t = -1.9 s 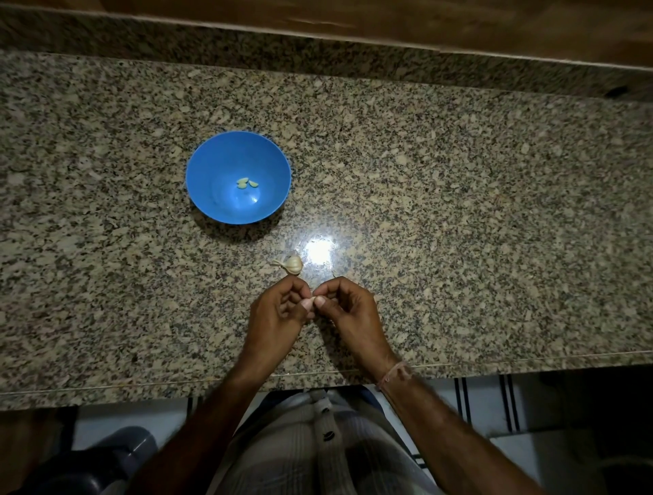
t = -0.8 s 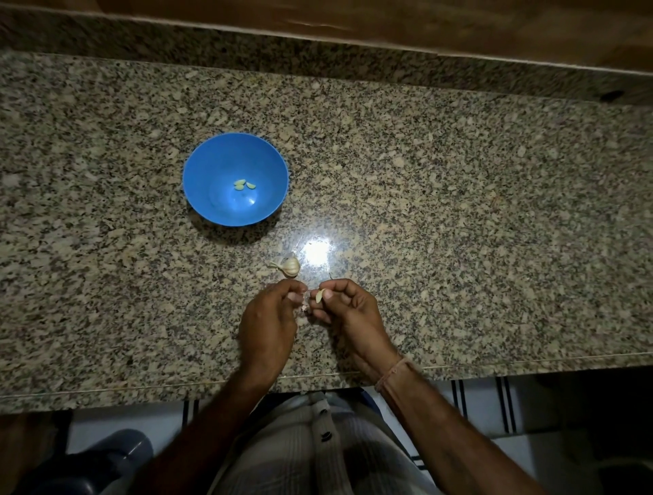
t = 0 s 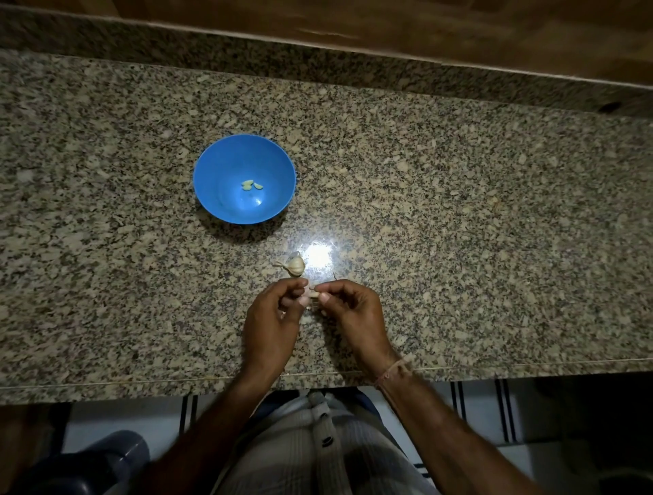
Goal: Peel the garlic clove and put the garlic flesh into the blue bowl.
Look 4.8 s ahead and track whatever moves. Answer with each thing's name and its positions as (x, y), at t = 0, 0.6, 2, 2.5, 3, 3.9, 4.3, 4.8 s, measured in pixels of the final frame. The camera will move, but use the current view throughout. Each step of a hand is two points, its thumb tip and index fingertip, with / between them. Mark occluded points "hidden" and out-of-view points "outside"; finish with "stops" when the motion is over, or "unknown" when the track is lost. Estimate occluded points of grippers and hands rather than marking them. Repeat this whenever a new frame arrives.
garlic clove: (313, 294) (317, 299) (316, 298) (308, 292) (255, 297) stops
bits of garlic skin: hidden hidden hidden (309, 308) (309, 308) (294, 311) (290, 332) (272, 340)
left hand: (302, 297)/(306, 283) (316, 298)/(317, 294) (313, 299)/(309, 292) (306, 294)/(313, 287) (252, 300)/(251, 291) (283, 317)/(286, 320) (282, 328)/(282, 330) (259, 344)/(257, 349)
right hand: (322, 296)/(318, 290) (323, 297)/(327, 293) (321, 299)/(319, 293) (330, 294)/(328, 296) (328, 298)/(313, 294) (319, 299)/(304, 285) (305, 329)/(291, 299) (294, 318)/(294, 326)

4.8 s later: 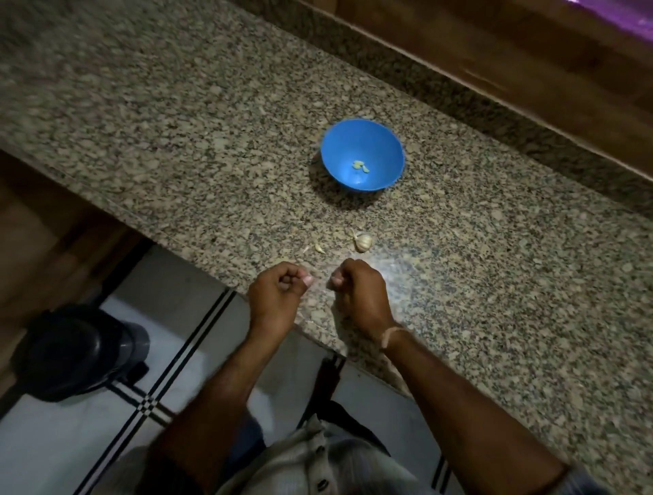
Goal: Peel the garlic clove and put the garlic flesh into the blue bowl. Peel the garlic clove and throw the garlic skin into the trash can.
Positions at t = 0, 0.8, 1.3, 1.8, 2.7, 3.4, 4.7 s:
garlic clove: (318, 248) (318, 248) (318, 248) (318, 248) (318, 248) (324, 249) (356, 167)
garlic bulb with stem: (363, 242) (363, 242) (363, 242) (363, 242) (363, 242) (363, 242) (380, 247)
bits of garlic skin: (322, 280) outside (8, 381) hidden hidden hidden hidden
left hand: (309, 279)/(307, 280) outside (4, 397)/(5, 395) (29, 353)/(49, 355) (180, 279)/(180, 261) (316, 245)/(327, 247) (371, 236)/(378, 245)
right hand: (343, 281)/(341, 285) outside (38, 376)/(35, 377) (7, 342)/(33, 348) (198, 279)/(196, 267) (372, 267)/(388, 241) (388, 263)/(396, 244)

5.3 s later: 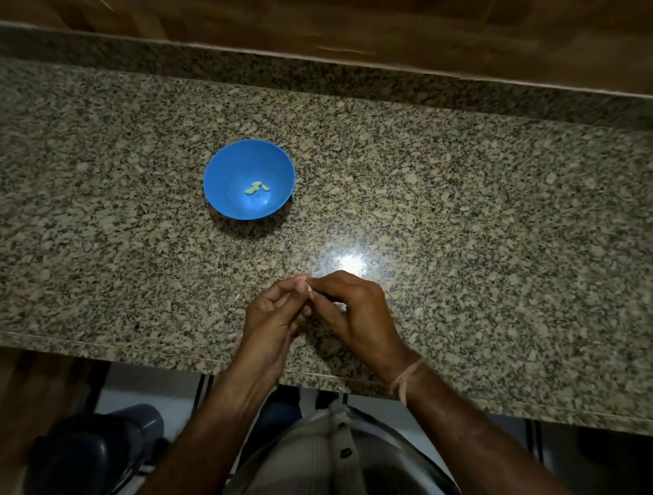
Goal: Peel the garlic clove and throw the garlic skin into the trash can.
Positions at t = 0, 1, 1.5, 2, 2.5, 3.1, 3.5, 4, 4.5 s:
garlic bulb with stem: (304, 287) (281, 269) stops
garlic clove: (311, 291) (327, 302) (320, 309) (312, 314) (310, 306) (314, 314) (313, 308) stops
left hand: (306, 283)/(311, 279) (297, 274)/(285, 263) (308, 309)/(295, 296) (308, 298)/(308, 312) (304, 296)/(309, 314) (307, 303)/(315, 327) (306, 304)/(312, 319) (306, 300)/(308, 314) (311, 298)/(313, 323)
right hand: (313, 292)/(308, 278) (328, 302)/(329, 304) (321, 305)/(325, 307) (313, 319)/(310, 316) (312, 307)/(313, 328) (318, 304)/(323, 328) (319, 301)/(326, 325) (319, 297)/(321, 318) (323, 301)/(325, 323)

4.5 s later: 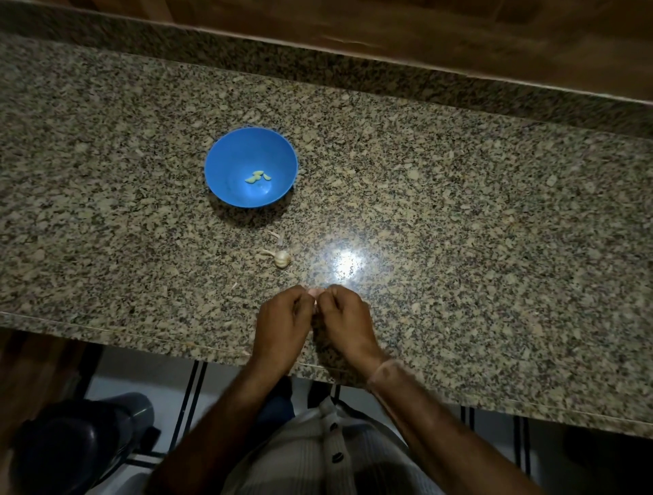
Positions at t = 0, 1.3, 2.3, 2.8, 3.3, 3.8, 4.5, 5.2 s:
left hand: (310, 288)/(311, 313) (298, 293)/(300, 289) (305, 294)/(308, 297) (313, 296)/(309, 302) (283, 286)/(289, 287) (302, 294)/(305, 290) (291, 293)/(297, 289) (302, 291)/(306, 291)
right hand: (321, 292)/(322, 313) (316, 289)/(320, 304) (316, 292)/(312, 290) (313, 297)/(314, 290) (313, 305)/(311, 298) (313, 294)/(311, 292) (312, 296)/(309, 288) (311, 297)/(307, 286)

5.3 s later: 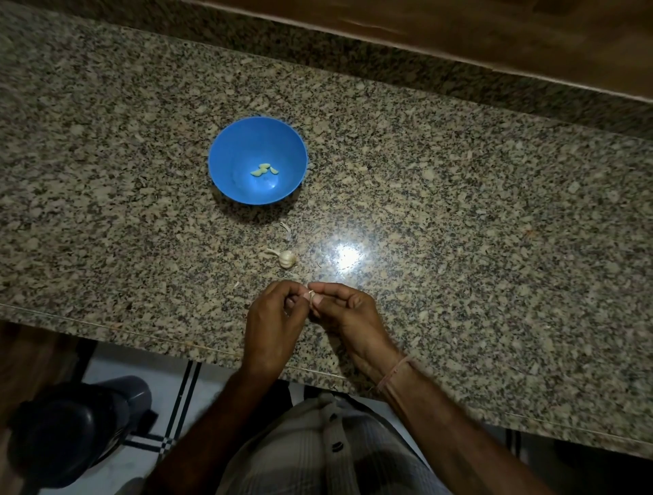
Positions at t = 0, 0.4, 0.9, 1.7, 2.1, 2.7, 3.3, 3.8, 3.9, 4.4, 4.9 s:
garlic clove: (311, 296) (316, 296) (305, 295) (261, 278) (251, 262) stops
bits of garlic skin: hidden (301, 306) (301, 306) (301, 306) (301, 306) (301, 306) (291, 304) (266, 305) (269, 304) (271, 306) (259, 302)
left hand: (303, 296)/(306, 296) (289, 287)/(295, 286) (298, 293)/(300, 292) (257, 276)/(258, 280) (241, 308)/(228, 293) (313, 309)/(303, 280) (283, 303)/(285, 305) (257, 306)/(252, 303) (252, 306)/(234, 290) (261, 305)/(249, 280) (250, 301)/(252, 298)
right hand: (314, 302)/(310, 290) (319, 300)/(319, 293) (312, 301)/(308, 296) (297, 287)/(288, 287) (334, 319)/(338, 295) (339, 304)/(343, 283) (302, 248)/(286, 226) (326, 291)/(313, 277) (331, 292)/(323, 271) (294, 310)/(289, 283) (262, 304)/(263, 307)

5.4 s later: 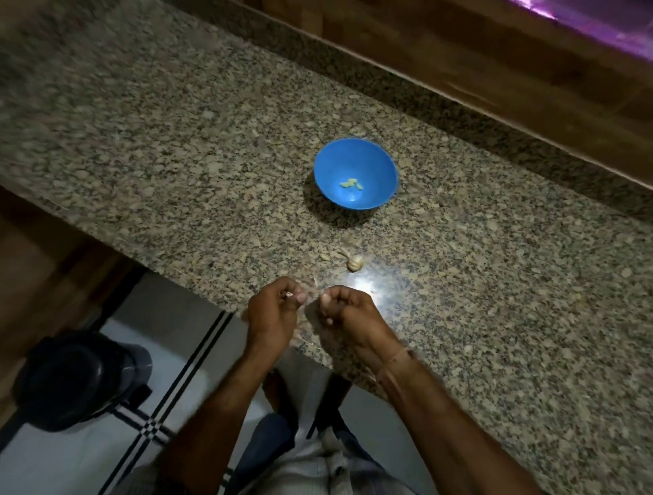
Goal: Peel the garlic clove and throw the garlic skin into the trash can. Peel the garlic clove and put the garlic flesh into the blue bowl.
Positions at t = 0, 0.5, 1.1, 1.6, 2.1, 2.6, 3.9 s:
garlic clove: (324, 257) (324, 257) (324, 257) (324, 257) (324, 257) (324, 257) (350, 213)
bits of garlic skin: (308, 296) (28, 405) outside (60, 392) hidden hidden hidden
left hand: (300, 294)/(302, 298) (16, 416)/(14, 424) outside unknown
right hand: (319, 299)/(320, 303) (56, 392)/(41, 399) outside (72, 387)/(63, 387) (80, 362)/(95, 363) outside/(13, 362) (372, 277)/(381, 253)

